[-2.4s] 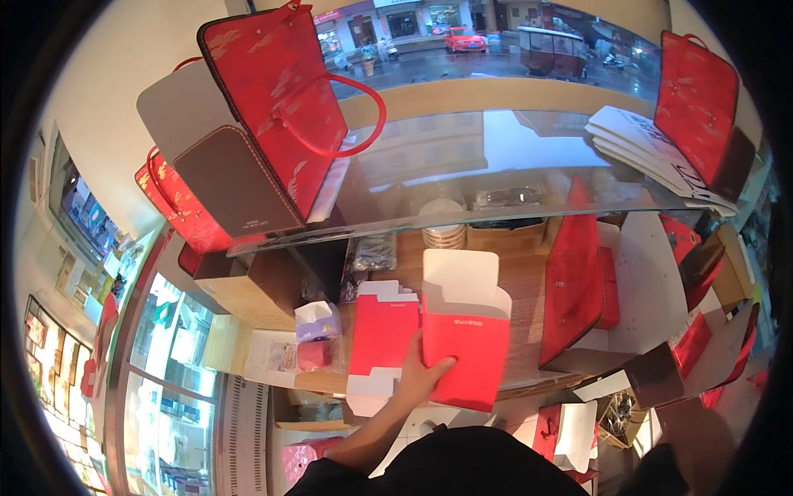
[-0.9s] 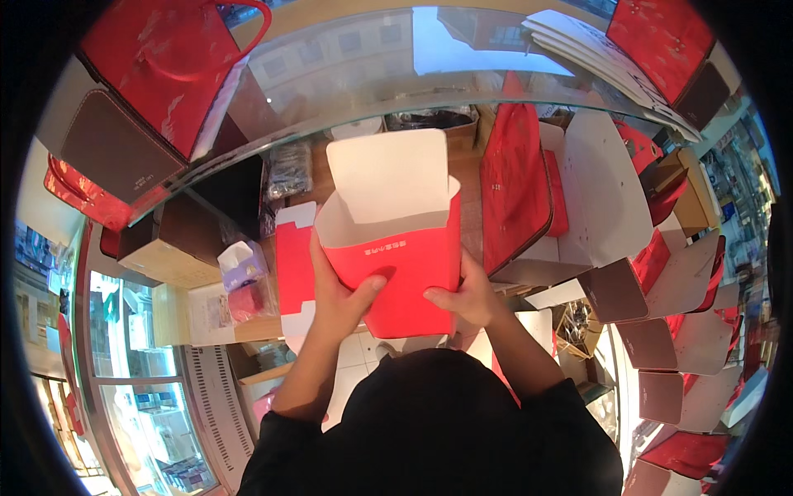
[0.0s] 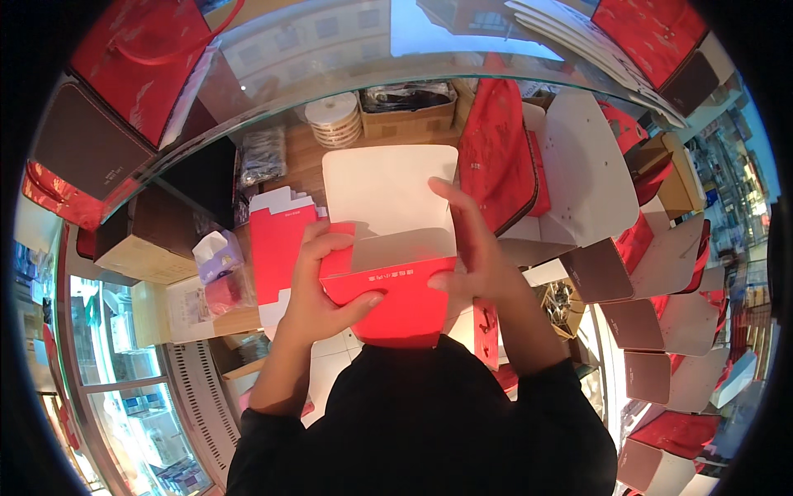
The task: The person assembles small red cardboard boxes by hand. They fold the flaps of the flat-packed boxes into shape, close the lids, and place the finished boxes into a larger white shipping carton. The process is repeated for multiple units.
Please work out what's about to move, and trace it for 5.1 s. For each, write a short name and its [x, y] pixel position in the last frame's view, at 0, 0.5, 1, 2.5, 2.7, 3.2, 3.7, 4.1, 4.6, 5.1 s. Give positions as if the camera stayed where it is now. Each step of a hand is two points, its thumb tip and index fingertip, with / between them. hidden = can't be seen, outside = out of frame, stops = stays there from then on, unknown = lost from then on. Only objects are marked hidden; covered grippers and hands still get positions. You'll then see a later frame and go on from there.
small red cardboard box: [394, 273] [395, 282] [388, 275] [391, 262] [394, 266] [394, 262] [398, 264] [393, 242] [375, 239] [379, 242]
left hand: [376, 296]/[342, 237] [376, 307]/[348, 245] [375, 283]/[340, 228] [369, 264]/[348, 222] [371, 263]/[354, 218] [380, 265]/[359, 212] [379, 260]/[362, 205] [386, 249]/[331, 189] [399, 283]/[359, 202] [400, 295]/[365, 203]
right hand: [426, 287]/[429, 187] [451, 193]/[424, 164] [429, 258]/[421, 219] [416, 260]/[426, 226] [418, 270]/[423, 225] [416, 266]/[406, 226] [414, 261]/[408, 218] [422, 228]/[421, 201] [417, 232]/[418, 193] [404, 223]/[414, 155]

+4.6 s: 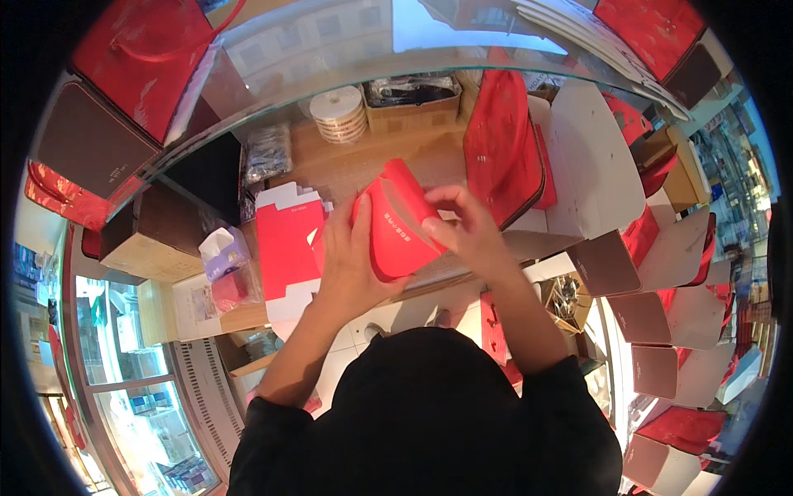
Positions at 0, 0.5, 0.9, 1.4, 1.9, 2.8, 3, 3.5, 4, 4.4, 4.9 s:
small red cardboard box: [382, 231] [386, 233] [387, 234] [391, 229] [388, 227] [392, 215] [391, 217] [388, 221] [387, 222] [385, 227] [380, 220]
left hand: [406, 275]/[365, 194] [407, 287]/[371, 194] [406, 287]/[371, 193] [411, 284]/[380, 191] [403, 282]/[375, 186] [407, 275]/[369, 179] [407, 274]/[369, 178] [403, 276]/[370, 182] [402, 275]/[372, 181] [410, 275]/[386, 188] [409, 261]/[370, 182]
right hand: [424, 223]/[424, 185] [411, 213]/[419, 146] [417, 223]/[411, 156] [420, 213]/[411, 159] [415, 201]/[407, 147] [424, 178]/[421, 131] [417, 182]/[414, 134] [416, 190]/[406, 138] [414, 203]/[405, 157] [420, 189]/[418, 161] [402, 233]/[408, 164]

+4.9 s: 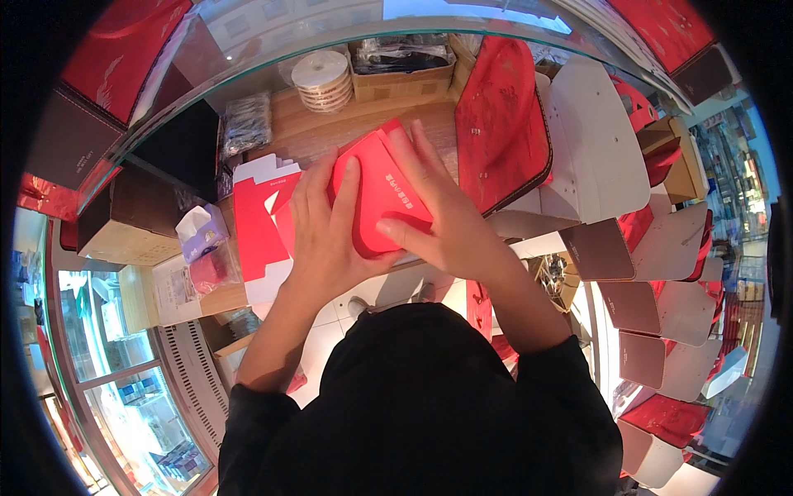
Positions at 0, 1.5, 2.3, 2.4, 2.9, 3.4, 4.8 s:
small red cardboard box: [365, 198] [335, 176] [344, 215] [334, 237] [371, 241] [381, 250] [369, 247]
left hand: [396, 243]/[355, 155] [252, 181]/[248, 164] [281, 255]/[264, 210] [292, 238]/[269, 190] [349, 241]/[307, 175] [353, 244]/[342, 204] [338, 287]/[343, 210]
right hand: [390, 213]/[399, 136] [458, 219]/[458, 184] [375, 226]/[388, 166] [367, 249]/[376, 178] [389, 260]/[404, 162] [401, 245]/[400, 186] [451, 250]/[432, 237]

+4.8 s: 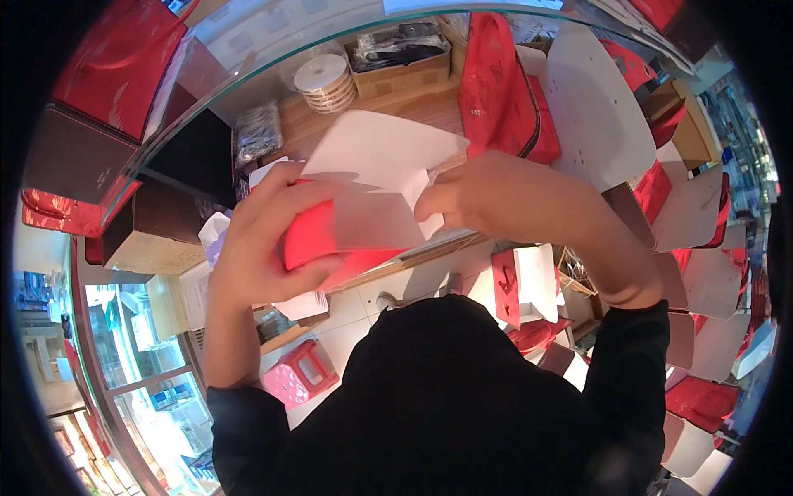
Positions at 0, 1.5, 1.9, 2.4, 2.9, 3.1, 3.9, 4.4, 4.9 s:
small red cardboard box: [365, 223] [356, 216] [347, 218] [358, 217] [357, 174] [381, 172] [389, 173] [390, 179] [364, 175]
left hand: [337, 262]/[334, 189] [306, 230]/[304, 163] [303, 263]/[293, 176] [334, 260]/[315, 182] [356, 231]/[333, 154] [386, 216]/[373, 151] [399, 199]/[389, 157] [395, 202]/[384, 162] [366, 219]/[343, 168]
right hand: [449, 222]/[430, 211] [403, 242]/[387, 162] [410, 258]/[380, 162] [450, 237]/[429, 192] [435, 149]/[430, 131] [419, 132]/[427, 123] [401, 152]/[403, 147] [395, 153]/[392, 160] [383, 151]/[390, 147]

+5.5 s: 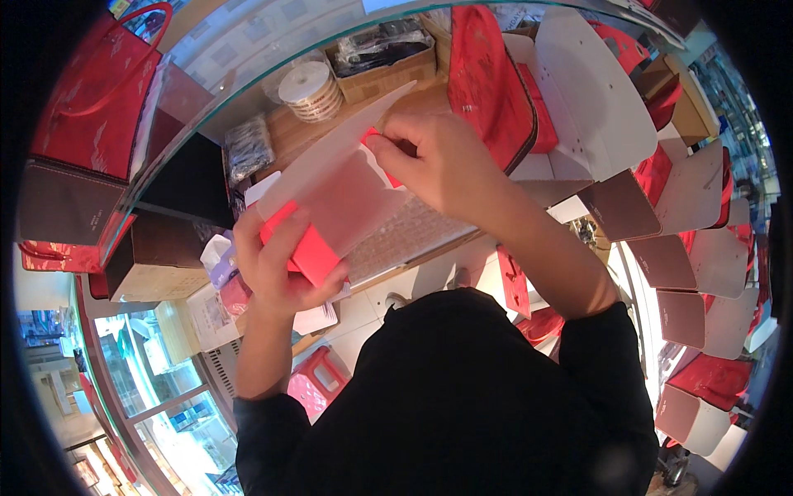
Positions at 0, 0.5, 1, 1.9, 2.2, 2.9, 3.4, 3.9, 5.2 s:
small red cardboard box: [337, 205] [343, 204] [359, 203] [330, 233] [355, 246] [369, 239] [375, 236] [371, 223] [371, 244]
left hand: [349, 265]/[300, 211] [351, 270]/[303, 216] [368, 246]/[354, 197] [299, 266]/[271, 199] [306, 262]/[291, 195] [345, 253]/[299, 213] [364, 248]/[325, 192] [367, 239]/[347, 187] [368, 254]/[344, 198]
right hand: [373, 144]/[397, 151] [388, 140]/[406, 154] [382, 175]/[397, 151] [404, 239]/[372, 158] [408, 245]/[396, 185] [418, 247]/[416, 201] [407, 238]/[383, 193] [403, 232]/[369, 196] [403, 249]/[366, 200]

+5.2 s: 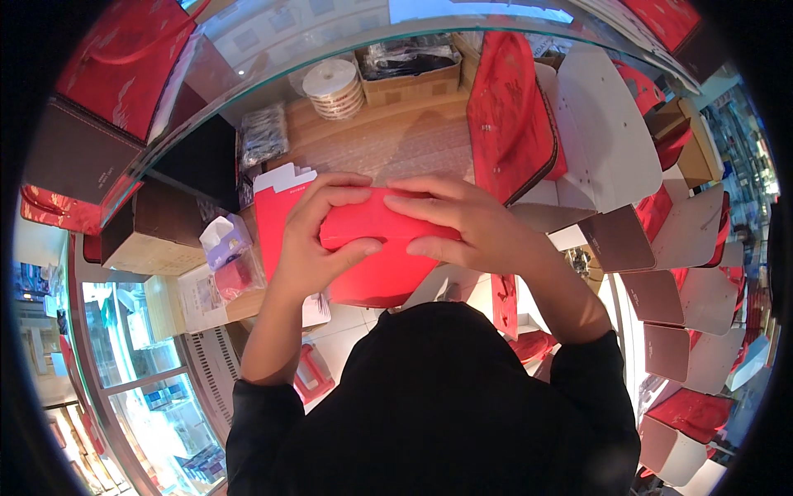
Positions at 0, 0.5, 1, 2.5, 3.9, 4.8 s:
small red cardboard box: [388, 243] [383, 198] [388, 211] [389, 212] [446, 239] [674, 143]
left hand: [383, 252]/[368, 194] [412, 251]/[368, 154] [414, 261]/[375, 166] [427, 260]/[367, 167] [391, 253]/[400, 229] [496, 235]/[523, 183]
right hand: [418, 251]/[389, 199] [420, 162]/[419, 132] [422, 192]/[422, 142] [409, 254]/[405, 176] [472, 266]/[475, 200] [729, 166]/[725, 148]

